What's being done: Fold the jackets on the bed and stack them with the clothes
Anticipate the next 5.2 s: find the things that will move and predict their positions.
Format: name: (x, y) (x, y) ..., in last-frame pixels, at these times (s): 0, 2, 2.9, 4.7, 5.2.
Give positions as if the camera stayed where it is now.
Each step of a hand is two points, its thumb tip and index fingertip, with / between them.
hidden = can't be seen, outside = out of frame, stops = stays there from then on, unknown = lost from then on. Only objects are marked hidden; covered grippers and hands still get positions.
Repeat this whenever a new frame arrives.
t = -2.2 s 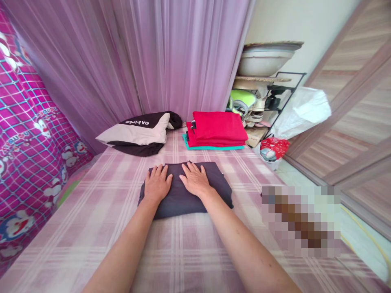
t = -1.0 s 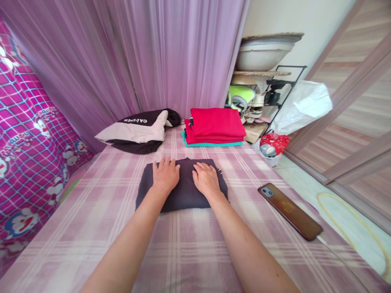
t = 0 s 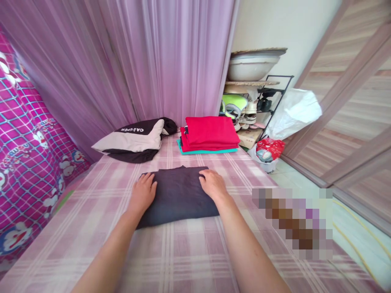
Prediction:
dark gray folded jacket: (180, 195) (207, 116) (205, 121) stops
black and white hooded jacket: (134, 140) (134, 140) (134, 137) (152, 174) (134, 181)
right hand: (201, 177)/(199, 174) (207, 134)/(208, 126) (196, 171)/(195, 165) (190, 163)/(188, 168) (133, 166)/(123, 161)

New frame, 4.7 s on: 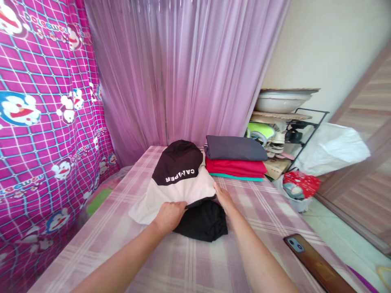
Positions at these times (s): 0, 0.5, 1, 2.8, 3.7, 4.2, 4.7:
black and white hooded jacket: (180, 189) (165, 193) (168, 191) (177, 196) (170, 198) (172, 198) (168, 203)
left hand: (186, 209)/(184, 211) (146, 172)/(144, 163) (155, 178)/(149, 158) (147, 181)/(138, 178) (141, 206)/(147, 192) (140, 175)/(132, 169) (123, 204)/(122, 203)
right hand: (214, 184)/(211, 189) (167, 178)/(159, 172) (185, 211)/(187, 191) (234, 201)/(241, 202) (199, 140)/(201, 131) (225, 189)/(228, 187) (220, 174)/(219, 172)

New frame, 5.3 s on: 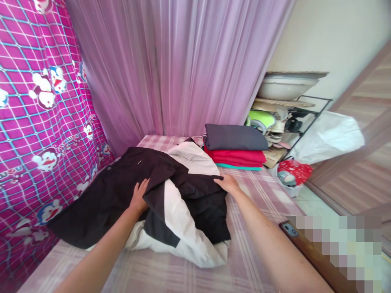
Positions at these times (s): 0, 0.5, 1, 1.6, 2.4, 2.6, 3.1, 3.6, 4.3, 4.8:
black and white hooded jacket: (159, 199) (151, 200) (157, 201) (162, 203) (166, 202) (167, 201) (171, 203) (175, 204) (178, 204) (175, 202)
left hand: (152, 195)/(154, 184) (151, 199)/(153, 185) (150, 190)/(153, 183) (177, 180)/(176, 174) (202, 229)/(196, 233) (186, 198)/(184, 192) (187, 201)/(182, 187) (195, 199)/(188, 186) (132, 193)/(125, 185) (167, 193)/(162, 184)
right hand: (215, 178)/(216, 176) (198, 185)/(197, 177) unknown

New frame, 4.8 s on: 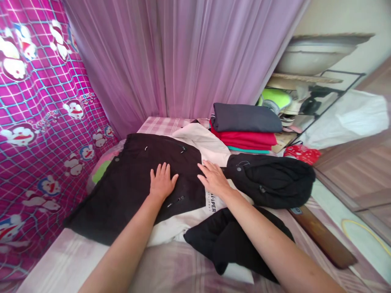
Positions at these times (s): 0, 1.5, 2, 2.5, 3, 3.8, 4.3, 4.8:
left hand: (174, 173)/(168, 164) (175, 193)/(180, 194) (174, 193)/(182, 193) (170, 204)/(180, 199) (170, 204)/(181, 199) (169, 204)/(180, 198) (169, 202)/(179, 195) (169, 193)/(169, 180)
right hand: (201, 177)/(198, 167) (209, 192)/(206, 182) (209, 193)/(205, 182) (197, 184)/(195, 186) (190, 186)/(188, 186) (188, 180)/(187, 170) (206, 168)/(206, 161) (188, 148)/(187, 143)

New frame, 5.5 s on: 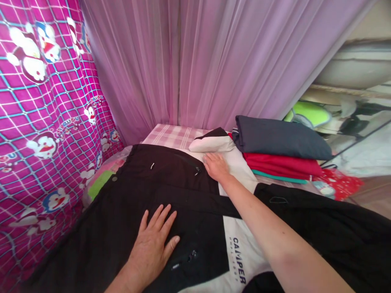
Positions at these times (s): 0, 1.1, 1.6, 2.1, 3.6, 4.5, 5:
black and white hooded jacket: (191, 216) (192, 218) (193, 219) (194, 217) (194, 217) (202, 216) (200, 213)
left hand: (175, 236)/(178, 213) (177, 233)/(177, 211) (183, 216)/(181, 204) (143, 200)/(139, 186) (136, 200)/(132, 190) (261, 210)/(264, 200) (258, 213)/(262, 204)
right hand: (205, 162)/(202, 156) (216, 195)/(214, 183) unknown

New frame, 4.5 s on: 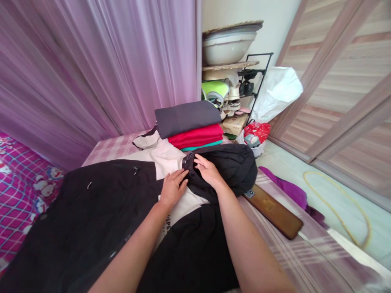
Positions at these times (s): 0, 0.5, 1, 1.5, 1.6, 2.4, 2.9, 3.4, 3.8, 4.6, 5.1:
black and white hooded jacket: (137, 208) (136, 206) (135, 206) (135, 205) (135, 206) (136, 205) (135, 201) (135, 202) (134, 201) (129, 211) (120, 222)
left hand: (186, 180)/(189, 171) (185, 183)/(189, 174) (190, 177)/(193, 175) (189, 174)/(189, 174) (189, 174)/(188, 174) (190, 172)/(186, 170) (190, 176)/(192, 173) (194, 180)/(198, 177) (195, 180)/(198, 177) (185, 195)/(189, 188) (135, 187)/(141, 183)
right hand: (197, 164)/(192, 153) (197, 162)/(197, 166) (194, 171)/(200, 177) (196, 170)/(199, 175) (195, 170)/(199, 175) (193, 172)/(195, 175) (201, 160)/(199, 162) (201, 161)/(195, 157) (204, 153)/(199, 151) (216, 145)/(221, 140) (150, 183)/(149, 179)

